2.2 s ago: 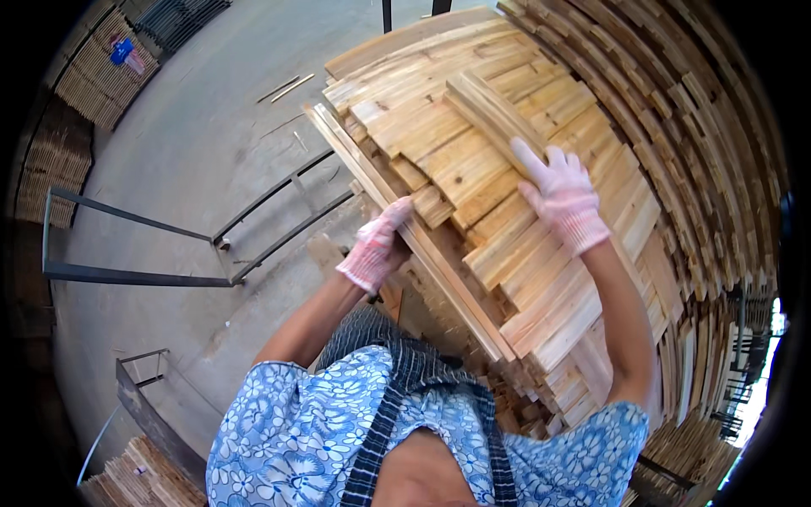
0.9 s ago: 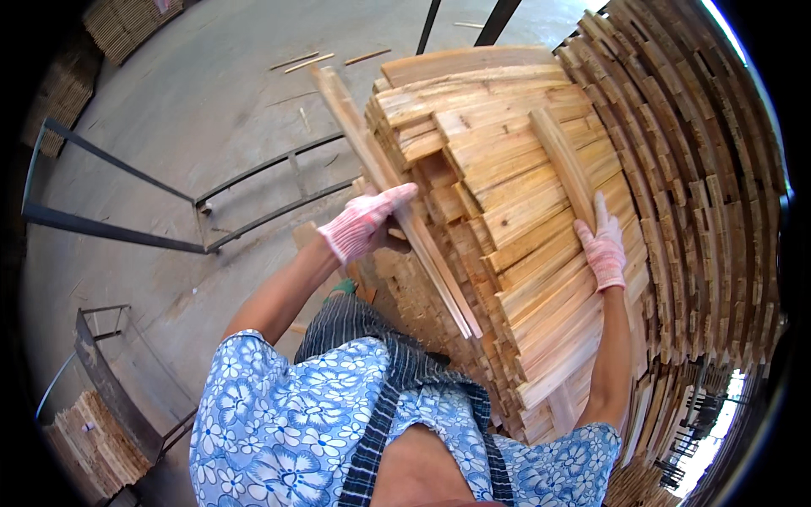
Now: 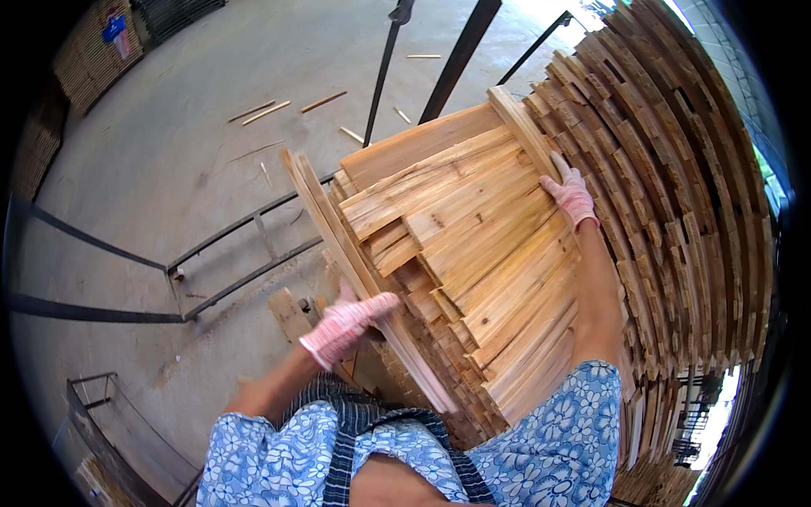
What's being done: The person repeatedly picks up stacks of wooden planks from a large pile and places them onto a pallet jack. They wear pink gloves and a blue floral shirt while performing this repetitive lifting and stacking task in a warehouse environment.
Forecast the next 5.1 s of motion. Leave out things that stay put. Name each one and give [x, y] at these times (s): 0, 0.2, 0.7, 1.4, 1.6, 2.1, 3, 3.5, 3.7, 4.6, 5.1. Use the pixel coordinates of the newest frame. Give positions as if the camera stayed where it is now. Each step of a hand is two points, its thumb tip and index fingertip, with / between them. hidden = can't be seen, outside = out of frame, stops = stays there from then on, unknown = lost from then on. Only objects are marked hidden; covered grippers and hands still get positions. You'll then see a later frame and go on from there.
small stack of narrow wooden slats: [531, 139] [528, 143] [545, 150] [562, 178] stops
small stack of long pale planks: [365, 286] [313, 252] [313, 242] [409, 333] [388, 349] [434, 201] [479, 210] stops
left hand: [388, 300]/[373, 291] [349, 281]/[341, 264] [336, 287]/[338, 275] [417, 316]/[420, 319] [404, 337]/[408, 333] [467, 287]/[456, 259] [455, 443]/[493, 445] outside outside outside/[459, 494] [479, 484]/[459, 478]
right hand: [542, 181]/[555, 154] [544, 185]/[555, 156] [553, 223]/[558, 187] [555, 317]/[558, 308] [532, 328]/[551, 305] [478, 294]/[498, 253] [554, 453]/[579, 446] outside outside outside outside

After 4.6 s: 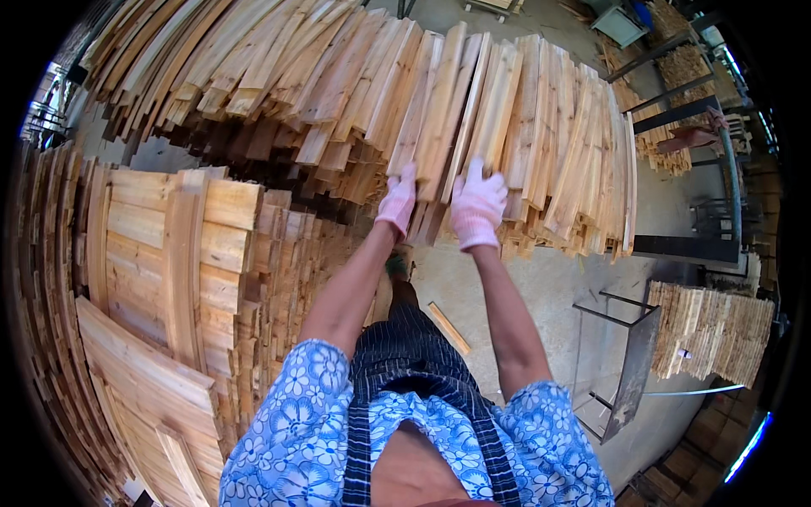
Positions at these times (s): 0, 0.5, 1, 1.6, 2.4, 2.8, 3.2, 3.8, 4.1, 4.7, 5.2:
bundle of knotty wooden planks: [454, 127] [423, 166] [410, 243] [260, 403] [160, 446] [171, 470] [171, 473] [176, 464] [175, 453] [178, 483] [171, 488]
wide yellowish knotty plank: hidden hidden hidden hidden [152, 429] [134, 315] [152, 262] [133, 357] stops
few narrow golden planks: hidden hidden hidden hidden hidden hidden hidden [146, 487] [161, 493] [146, 275] [127, 254]
left hand: [414, 169]/[394, 181] [359, 180]/[375, 193] [374, 267]/[384, 249] [308, 421]/[233, 314] [163, 469]/[152, 464] [178, 477]/[149, 481] [177, 486]/[176, 494] [189, 498]/[186, 502] [189, 483]/[178, 488] [171, 492]/[163, 483] [117, 361]/[109, 356]
right hand: [459, 181]/[480, 162] [448, 216]/[442, 210] [464, 255]/[448, 250] [415, 338]/[364, 274] [127, 400]/[119, 370] [116, 296]/[115, 271] [141, 277]/[120, 224] [112, 410]/[93, 367] [129, 426]/[108, 384] [142, 236]/[131, 218] [108, 194]/[117, 183]

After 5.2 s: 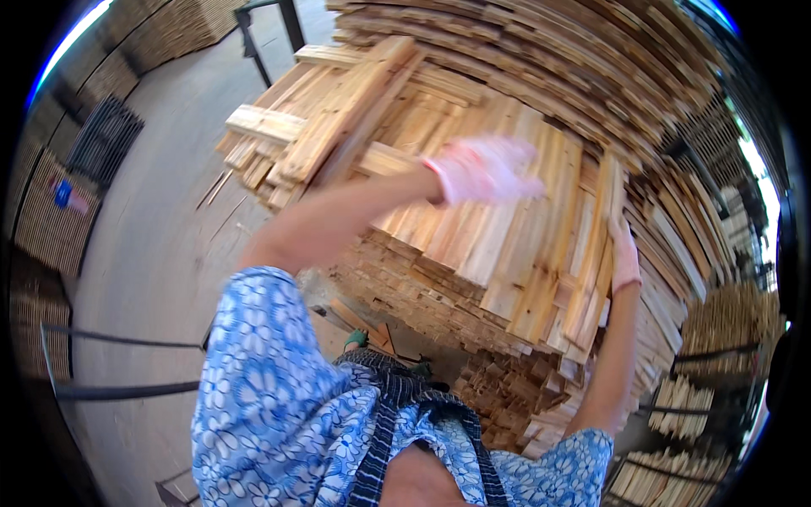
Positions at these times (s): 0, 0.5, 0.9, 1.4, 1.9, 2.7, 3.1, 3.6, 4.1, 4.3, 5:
bundle of knotty wooden planks: [342, 117] [327, 138] [332, 130] [318, 125] [375, 152] [572, 258] [589, 273] stops
few narrow golden planks: [593, 253] [570, 248] [526, 220] [526, 220] [526, 220] hidden hidden hidden hidden hidden hidden
single light wooden plank: hidden hidden hidden hidden hidden [640, 339] [640, 339] [629, 346] [653, 337] [636, 267] [616, 279]
left hand: [529, 190]/[514, 156] [341, 108]/[320, 83] [347, 118]/[335, 90] [348, 146]/[339, 108] [302, 89]/[307, 81] [559, 206]/[554, 185] [564, 234]/[574, 209] [580, 234]/[592, 212] [590, 239]/[598, 213] [599, 234]/[609, 203] [609, 226]/[617, 215]
right hand: [615, 217]/[609, 211] [569, 195]/[586, 180] [367, 99]/[403, 89] [360, 89]/[390, 82] [406, 77]/[416, 91] [570, 220]/[602, 207] [595, 239]/[606, 228] [628, 322]/[639, 347] [624, 344]/[640, 343] [605, 308]/[624, 293] [585, 338]/[600, 326]

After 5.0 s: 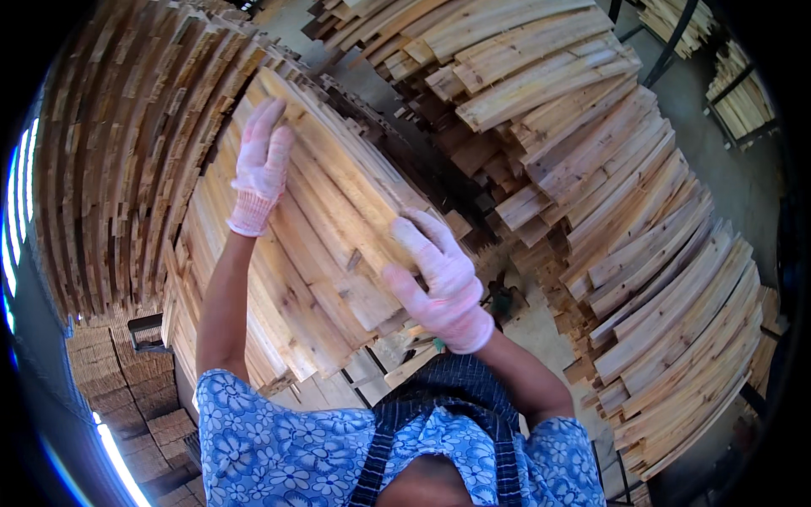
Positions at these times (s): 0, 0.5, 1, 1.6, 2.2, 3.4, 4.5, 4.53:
pair of wide golden planks: [545, 82] [545, 82] [560, 81] [570, 101] [172, 323] [203, 372] [196, 379] [197, 382]
small bunch of tan wooden slats: [205, 337] [205, 337] [205, 337] [205, 337] [205, 337] [248, 315] stops
left hand: [290, 140]/[286, 114] [333, 155]/[334, 143] [461, 122]/[459, 86] [531, 102]/[522, 99] [214, 394]/[228, 327] [203, 340]/[189, 330] [203, 349]/[185, 334] [203, 353]/[184, 337]
right hand: [398, 271]/[401, 225] [544, 185]/[566, 169] [536, 163]/[562, 169] [544, 197]/[550, 190] [569, 208]/[583, 192] [202, 299]/[201, 253] [187, 281]/[188, 241] [181, 279]/[181, 238]

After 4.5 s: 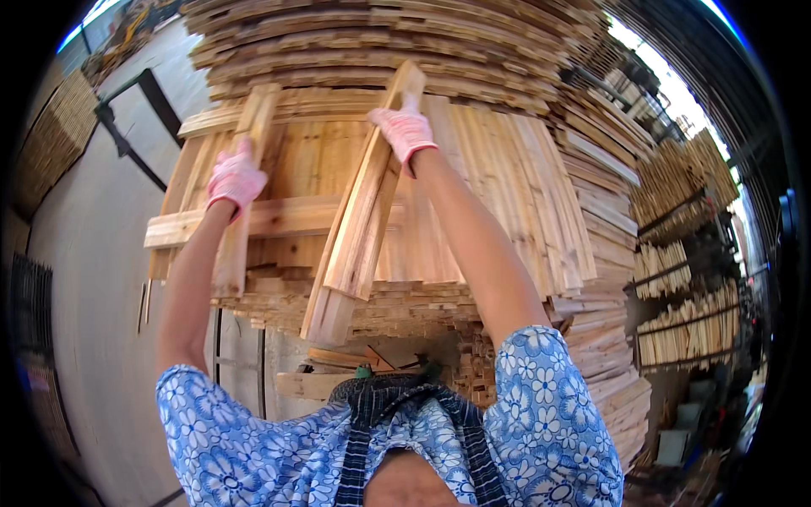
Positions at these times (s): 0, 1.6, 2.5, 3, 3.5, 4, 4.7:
pair of wide golden planks: [245, 188] [458, 320] [452, 336] [405, 293] [468, 245] [495, 232] [493, 225]
small bunch of tan wooden slats: [364, 203] [464, 131] [471, 123] stops
left hand: [257, 174]/[249, 137] [456, 313]/[456, 312] [462, 318]/[462, 313] [475, 296]/[480, 272] [486, 272]/[484, 230] [473, 252]/[477, 207] [530, 399]/[527, 390]
right hand: [385, 112]/[415, 97] [456, 146]/[444, 113] [492, 190]/[475, 157] [518, 314]/[487, 265] [523, 272]/[513, 234] [522, 256]/[522, 215] [586, 448]/[594, 463]

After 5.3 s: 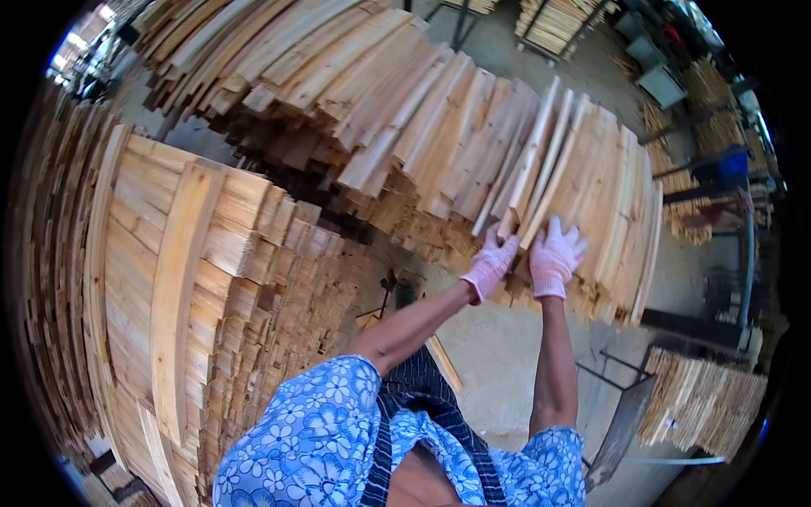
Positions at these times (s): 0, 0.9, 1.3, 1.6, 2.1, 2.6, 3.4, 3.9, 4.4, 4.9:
bundle of mixed pale and tan planks: [539, 165] [525, 240] [475, 292] [479, 278] [177, 257] [137, 319] [164, 276] [163, 274] [147, 348] [143, 346]
few pinkish wooden planks: hidden hidden hidden hidden hidden hidden [144, 331] [148, 443] [154, 430] [157, 467]
single golden wooden plank: hidden hidden hidden hidden hidden hidden hidden [147, 256] [112, 416] [150, 438]
left hand: [513, 237]/[497, 224] [484, 267]/[475, 249] [434, 333]/[437, 300] [421, 356]/[406, 289] [199, 449]/[149, 354] [143, 379]/[150, 368] [118, 311]/[100, 313] [128, 427]/[108, 416] [134, 418]/[129, 421] [132, 443]/[117, 441]
right hand: [539, 231]/[554, 215] [547, 308]/[518, 289] [518, 314]/[491, 296] [509, 335]/[487, 309] [167, 304]/[180, 202] [112, 326]/[99, 266] [119, 236]/[119, 199] [99, 235]/[100, 207] [84, 378]/[77, 363] [107, 336]/[83, 282]

